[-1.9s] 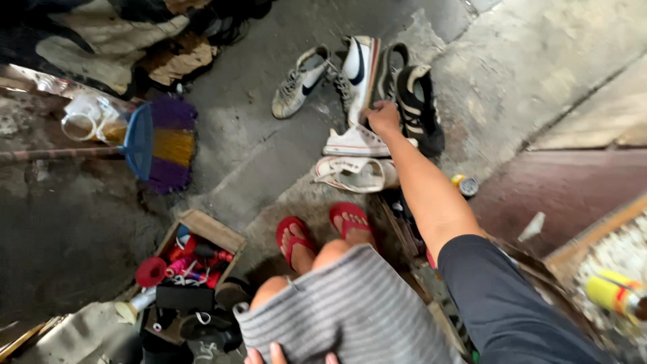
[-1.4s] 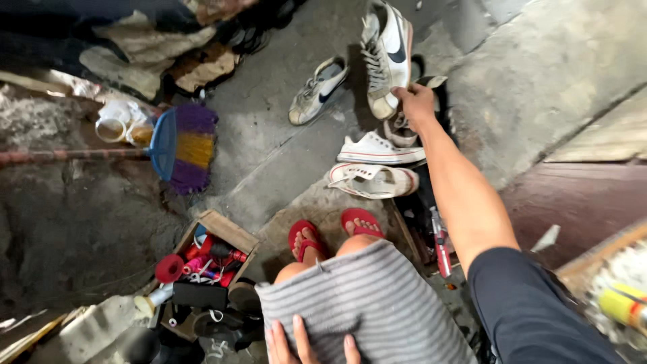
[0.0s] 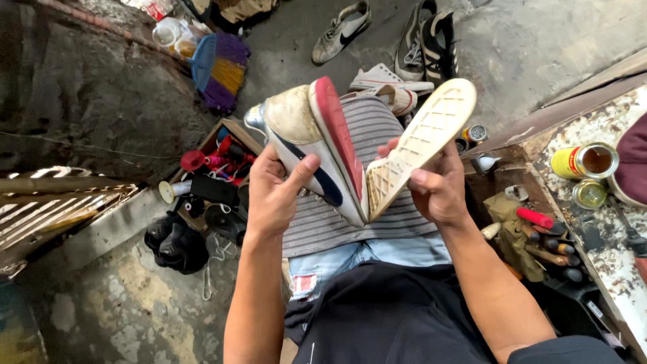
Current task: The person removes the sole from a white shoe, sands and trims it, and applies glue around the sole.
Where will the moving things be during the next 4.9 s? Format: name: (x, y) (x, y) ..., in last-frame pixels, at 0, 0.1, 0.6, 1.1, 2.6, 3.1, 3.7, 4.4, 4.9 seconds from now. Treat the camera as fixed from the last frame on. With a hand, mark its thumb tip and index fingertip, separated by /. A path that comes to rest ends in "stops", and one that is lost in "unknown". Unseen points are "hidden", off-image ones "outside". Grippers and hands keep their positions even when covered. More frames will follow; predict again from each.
white Nike sneaker upper: (301, 147) (301, 144) (278, 127) (299, 166) (343, 202) (350, 200) (344, 201) (340, 204) (332, 186)
white shoe sole with red stripe: (409, 157) (421, 151) (434, 142) (430, 161) (372, 185) (379, 190) (385, 193) (393, 189) (414, 159)
left hand: (317, 155)/(306, 155) (313, 156)/(303, 157) (302, 169)/(287, 157) (308, 215)/(301, 196) (386, 177)/(365, 114) (377, 164)/(360, 111) (364, 167)/(362, 119) (350, 165)/(360, 125) (326, 138)/(318, 108)
right hand: (411, 174)/(420, 127) (422, 176)/(424, 131) (439, 173)/(459, 101) (407, 195)/(438, 144) (390, 192)/(390, 123) (385, 179)/(382, 119) (403, 175)/(382, 135) (402, 157)/(381, 131) (434, 117)/(429, 87)

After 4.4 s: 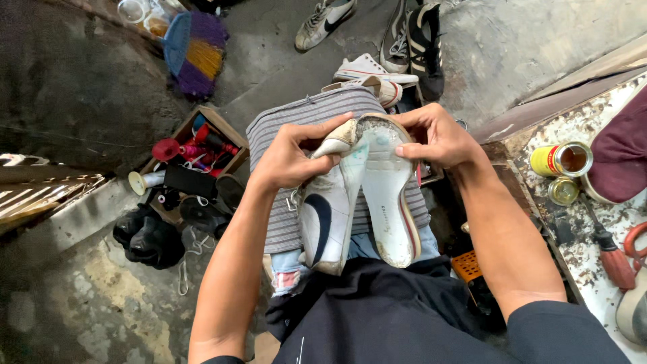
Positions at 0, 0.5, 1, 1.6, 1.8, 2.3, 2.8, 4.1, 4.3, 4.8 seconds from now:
white Nike sneaker upper: (329, 200) (319, 181) (322, 166) (322, 166) (322, 166) (331, 177) (363, 137) (443, 108) stops
white shoe sole with red stripe: (387, 187) (405, 156) (402, 144) (396, 149) (380, 141) (431, 112) (322, 173) (331, 174) (334, 174) (312, 183)
left hand: (338, 159)/(349, 117) (312, 130)/(303, 97) (415, 154)/(395, 82) (391, 161)/(381, 99) (366, 134)/(362, 90) (343, 172)/(280, 128) (298, 149)/(272, 103) (330, 199)/(327, 142) (332, 200)/(328, 147) (313, 204)/(303, 158)
right hand: (391, 152)/(370, 123) (424, 111)/(420, 80) (402, 102)/(398, 79) (402, 135)/(390, 81) (395, 141)/(394, 69) (431, 142)/(436, 119) (367, 200)/(351, 173) (406, 162)/(401, 156) (435, 232)/(424, 209) (444, 230)/(438, 224)

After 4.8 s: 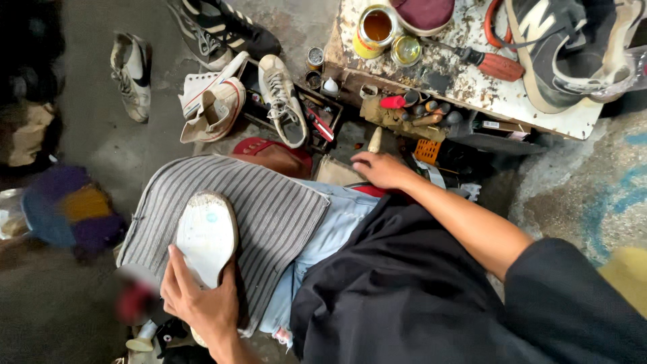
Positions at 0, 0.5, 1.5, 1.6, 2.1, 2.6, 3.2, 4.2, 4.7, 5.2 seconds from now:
white shoe sole with red stripe: (205, 253) (208, 249) (204, 262) (205, 261) (205, 258) (204, 235) (219, 202) (218, 209) (207, 206) (215, 210)
small folded sandpaper: hidden hidden hidden hidden hidden (242, 90) (235, 147) (196, 149) (173, 130) (204, 141)
left hand: (228, 263)/(171, 248) (227, 260)/(172, 244) (216, 265)/(166, 260) (219, 265)/(167, 259) (215, 263)/(166, 257) (220, 241)/(164, 233) (253, 205)/(177, 194) (248, 201)/(181, 194) (244, 200)/(175, 195) (243, 200)/(174, 196)
right hand: (356, 165)/(353, 161) (332, 159)/(321, 154) (298, 85)/(302, 83) (301, 111)/(300, 108) (305, 128)/(301, 124) (247, 99)/(243, 92) (237, 152)/(240, 139) (206, 162)/(210, 160) (192, 142)/(198, 142) (205, 143)/(214, 144)

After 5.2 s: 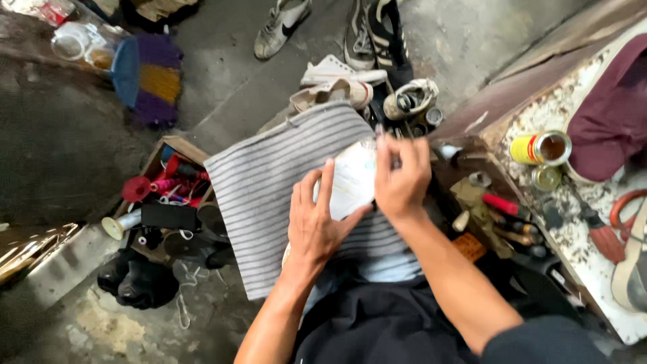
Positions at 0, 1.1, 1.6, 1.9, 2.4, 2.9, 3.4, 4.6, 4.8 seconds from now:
white shoe sole with red stripe: (344, 189) (337, 220) (341, 220) (340, 216) (329, 213) (323, 216) (322, 222) (309, 199) (309, 200)
small folded sandpaper: (380, 132) (337, 146) (346, 121) (342, 131) (317, 133) (313, 135) (317, 152) hidden hidden
left hand: (365, 197)/(328, 156) (329, 170)/(323, 147) (322, 178)/(335, 153) (316, 180)/(329, 160) (295, 183)/(306, 160) (291, 182)/(302, 159) (297, 181)/(310, 162) (272, 149)/(289, 134) (265, 152)/(283, 137)
right hand: (381, 135)/(385, 141) (341, 165)/(344, 164) (347, 153)/(348, 163) (342, 158)/(341, 171) (322, 167)/(328, 175) (319, 160)/(322, 170) (320, 157)/(327, 166) (381, 164)/(385, 167) (377, 155)/(379, 147)

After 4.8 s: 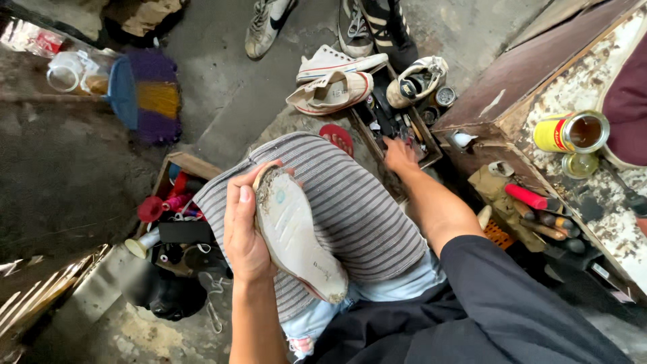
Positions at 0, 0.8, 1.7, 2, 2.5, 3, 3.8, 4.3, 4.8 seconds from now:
white shoe sole with red stripe: (296, 235) (280, 253) (312, 276) (309, 270) (311, 264) (312, 262) (315, 268) (301, 251) (297, 216)
reddish-brown sanding block: hidden (395, 166) (325, 226) (316, 213) (309, 221) (314, 235) (314, 215) (410, 108) (368, 171)
left hand: (242, 191)/(263, 169) (225, 213)/(241, 188) (281, 234)/(292, 195) (277, 228)/(285, 191) (277, 215)/(291, 184) (274, 220)/(287, 189) (287, 221)/(303, 194) (325, 160)/(327, 161) (333, 220)/(283, 172)
right hand: (383, 152)/(386, 142) (392, 134)/(400, 123) (325, 236)/(353, 169) (319, 222)/(341, 157) (311, 223)/(335, 164) (312, 228)/(334, 164) (312, 208)/(340, 148) (405, 121)/(415, 83) (369, 180)/(401, 164)

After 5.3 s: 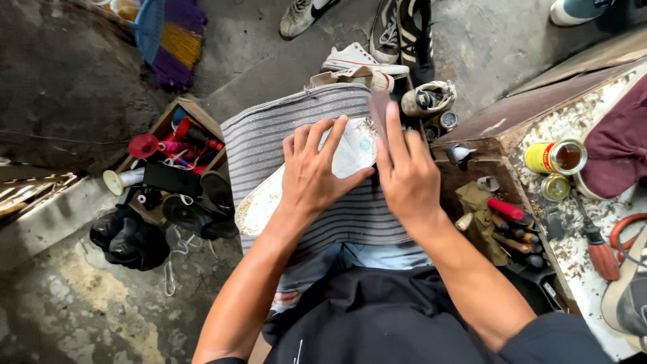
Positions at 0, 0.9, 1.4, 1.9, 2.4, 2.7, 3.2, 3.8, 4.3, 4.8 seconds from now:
reddish-brown sanding block: (383, 121) (382, 118) (394, 119) (382, 162) (379, 112) (379, 117) (376, 106) (372, 99) (371, 151) (435, 86)
right hand: (380, 149)/(385, 124) (376, 143)/(386, 110) (394, 135)/(410, 97) (376, 166)/(385, 134) (368, 139)/(379, 105) (368, 144)/(372, 113) (372, 136)/(381, 104) (364, 128)/(376, 95) (362, 151)/(372, 117) (429, 102)/(448, 71)

